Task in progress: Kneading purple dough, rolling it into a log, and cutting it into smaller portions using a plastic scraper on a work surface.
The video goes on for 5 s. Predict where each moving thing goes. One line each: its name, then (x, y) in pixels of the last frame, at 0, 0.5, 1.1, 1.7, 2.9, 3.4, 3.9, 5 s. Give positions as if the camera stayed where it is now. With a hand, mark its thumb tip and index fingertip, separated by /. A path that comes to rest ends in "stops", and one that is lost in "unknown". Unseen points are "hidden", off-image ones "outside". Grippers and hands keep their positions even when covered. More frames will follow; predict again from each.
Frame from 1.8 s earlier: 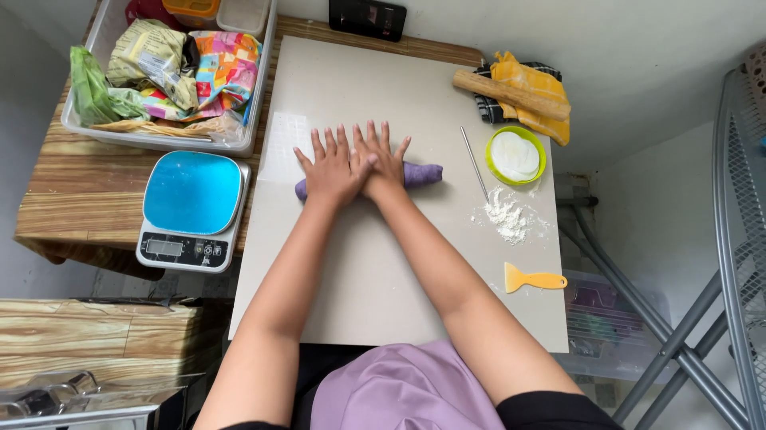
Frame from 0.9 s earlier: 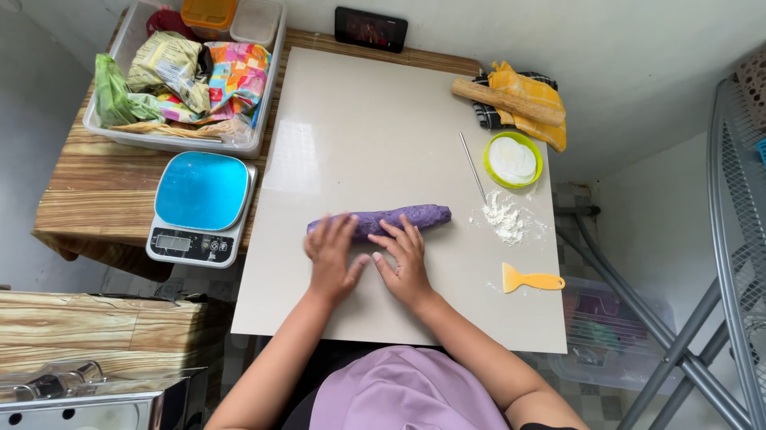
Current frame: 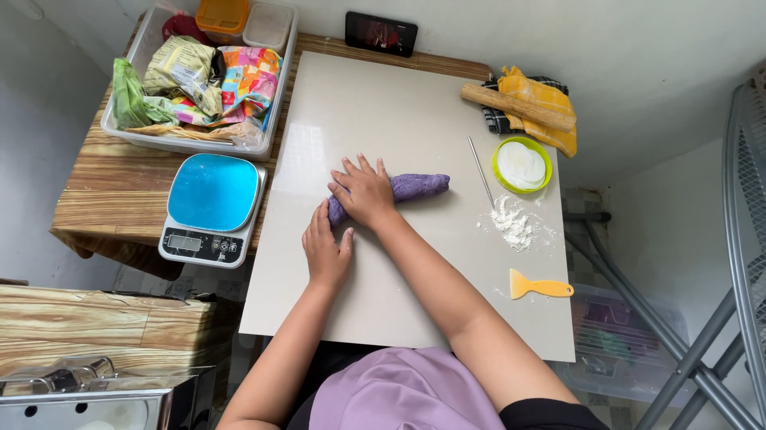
purple dough log: (390, 191) (394, 202) (394, 201) (391, 203) (394, 232) (390, 201) (401, 237) (405, 234)
left hand: (350, 231)/(325, 202) (355, 235)/(339, 209) (346, 238)/(338, 206) (343, 242)/(335, 209) (331, 222)/(323, 202) (317, 220)/(312, 201) (320, 220)/(317, 200) (332, 223)/(329, 206)
right hand: (329, 186)/(332, 176) (343, 211)/(354, 205) (346, 212)/(347, 192) (357, 210)/(351, 197) (351, 266)/(354, 228) (329, 194)/(333, 170) (367, 292)/(367, 250) (378, 275)/(370, 249)

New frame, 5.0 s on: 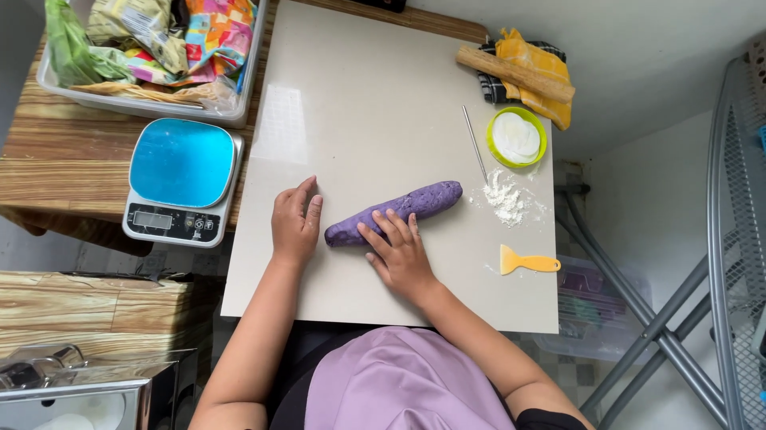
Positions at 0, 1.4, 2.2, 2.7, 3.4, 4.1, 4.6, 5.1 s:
purple dough log: (395, 211) (397, 215) (394, 215) (401, 213) (401, 212) (397, 214) (403, 209) (418, 214)
yellow plastic scraper: (527, 262) (513, 240) (530, 235) (489, 268) (448, 286) (506, 229) (523, 273) (505, 268)
left hand: (317, 199)/(313, 180) (350, 250)/(352, 203) (352, 226)/(352, 207) (356, 227)/(352, 199) (356, 226)/(351, 200) (359, 235)/(347, 193) (373, 232)/(376, 199) (405, 248)/(387, 195)
right hand: (367, 254)/(359, 227) (529, 268)/(538, 263) (562, 232)/(564, 234) (492, 270)/(487, 272) (443, 292)/(440, 291) (509, 225)/(508, 224) (527, 267)/(525, 267) (510, 264)/(518, 262)

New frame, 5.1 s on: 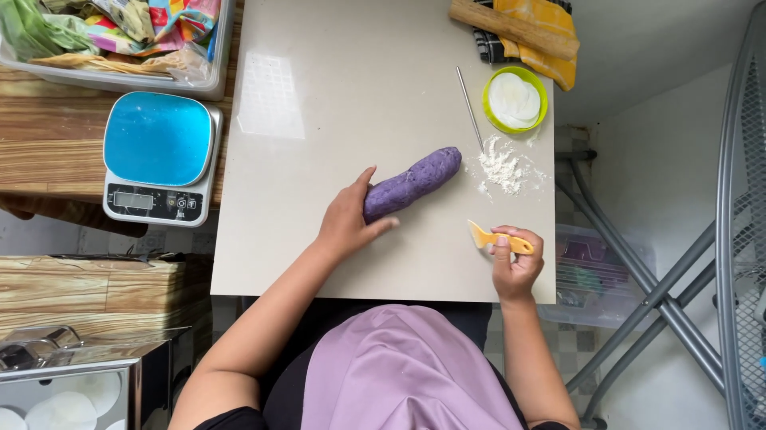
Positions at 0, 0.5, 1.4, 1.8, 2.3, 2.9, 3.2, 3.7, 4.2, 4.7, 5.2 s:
small purple dough ball: hidden hidden hidden hidden (341, 216) (345, 218) (334, 224) (329, 218) (332, 236) (331, 235) (314, 241)
yellow plastic scraper: (498, 240) (425, 216) (354, 203) (358, 190) (362, 207) (362, 202) (362, 209) stops
left hand: (393, 223)/(373, 168) (352, 226)/(354, 206) (359, 231)/(339, 195) (358, 228)/(337, 194) (356, 225)/(340, 205) (353, 230)/(343, 208) (345, 220)/(332, 216) (351, 224)/(330, 195) (344, 229)/(332, 231) (347, 236)/(333, 213) (323, 235)/(324, 238)
right hand: (503, 236)/(512, 234) (469, 204)/(438, 208) (371, 201)/(361, 217) (384, 162)/(370, 186) (400, 196)/(384, 219) (380, 192)/(368, 212) (390, 189)/(374, 208) (392, 189)/(375, 207) stops

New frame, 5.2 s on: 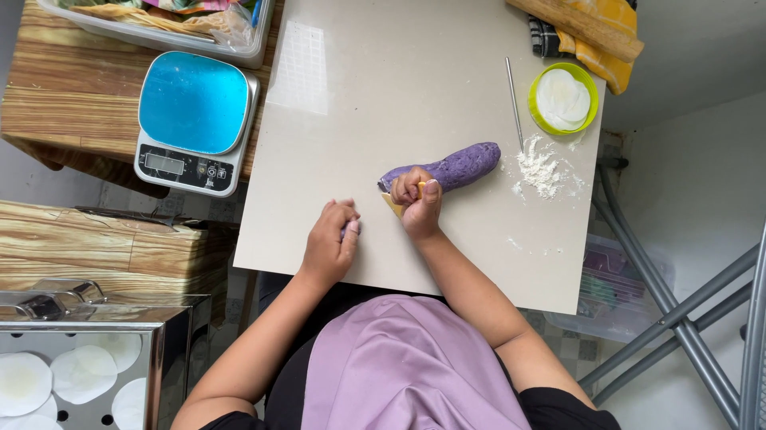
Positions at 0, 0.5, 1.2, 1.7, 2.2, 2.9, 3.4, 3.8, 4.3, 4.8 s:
small purple dough ball: (346, 227) (347, 227) (350, 224) (359, 213) (398, 196) (474, 165) (474, 172) stops
yellow plastic scraper: (403, 198) (405, 199) (406, 199) (407, 201) (422, 201) (456, 203) stops
digital kitchen scale with blue tray: (195, 122) (195, 122) (195, 122) (195, 122) (195, 122) (195, 122) (195, 128) (302, 161) stops
left hand: (356, 222)/(356, 225) (336, 210)/(343, 200) (350, 198)/(350, 185) (340, 183)/(374, 174) (339, 202)/(369, 163) (261, 111)/(158, 37) (260, 117)/(171, 55) (370, 163)/(302, 97) (369, 141)/(300, 91) (314, 206)/(251, 138)
right hand: (438, 179)/(414, 196) (438, 179)/(416, 195) (440, 179)/(418, 195) (392, 199)/(380, 204) (398, 199)/(392, 180) (493, 158)/(471, 154) (494, 167)/(469, 165) (503, 156)/(472, 189) (502, 155)/(472, 187) (495, 157)/(466, 182)

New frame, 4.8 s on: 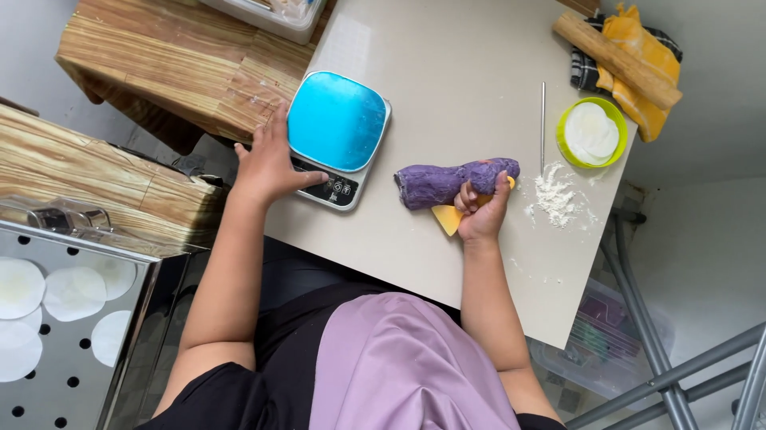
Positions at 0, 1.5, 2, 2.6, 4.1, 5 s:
small purple dough ball: (485, 177) (485, 172) (478, 174) (472, 172) (329, 128) (330, 117)
yellow plastic scraper: (464, 208) (467, 204) (459, 206) (465, 202) (432, 214) (433, 210)
left hand: (327, 180)/(282, 102) (328, 182)/(281, 107) (428, 210)/(435, 170) (426, 211)/(436, 179) (376, 152)/(355, 114) (405, 187)/(400, 156)
right hand: (513, 169)/(479, 188) (515, 162)/(480, 188) (511, 168)/(473, 191) (492, 176)/(478, 149) (443, 196)/(404, 179) (450, 197)/(407, 185)

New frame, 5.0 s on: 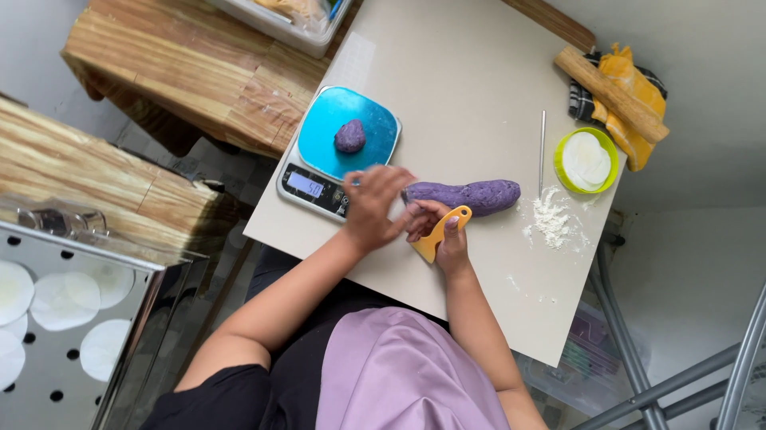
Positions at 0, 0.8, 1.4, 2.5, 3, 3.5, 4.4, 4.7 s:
purple dough log: (462, 197) (466, 172) (468, 181) stops
small purple dough ball: (349, 136) (424, 227) (420, 236) (375, 169) (346, 131) (346, 131) (375, 149) (435, 219)
yellow plastic scraper: (442, 231) (477, 152) (463, 229) (468, 208) (469, 209) (472, 208) (472, 207) (472, 224)
left hand: (417, 207)/(415, 178) (429, 240)/(432, 207) (424, 251)/(420, 226) (381, 181)/(379, 162) (396, 177)/(396, 141) (422, 224)/(433, 213) (384, 157)/(380, 132) (438, 232)/(437, 210)
right hand: (459, 219)/(417, 204) (525, 131)/(481, 111) (508, 240)/(450, 234) (500, 223)/(454, 213) (499, 221)/(455, 210) (505, 218)/(459, 208) (505, 216)/(461, 208) (508, 239)/(463, 224)

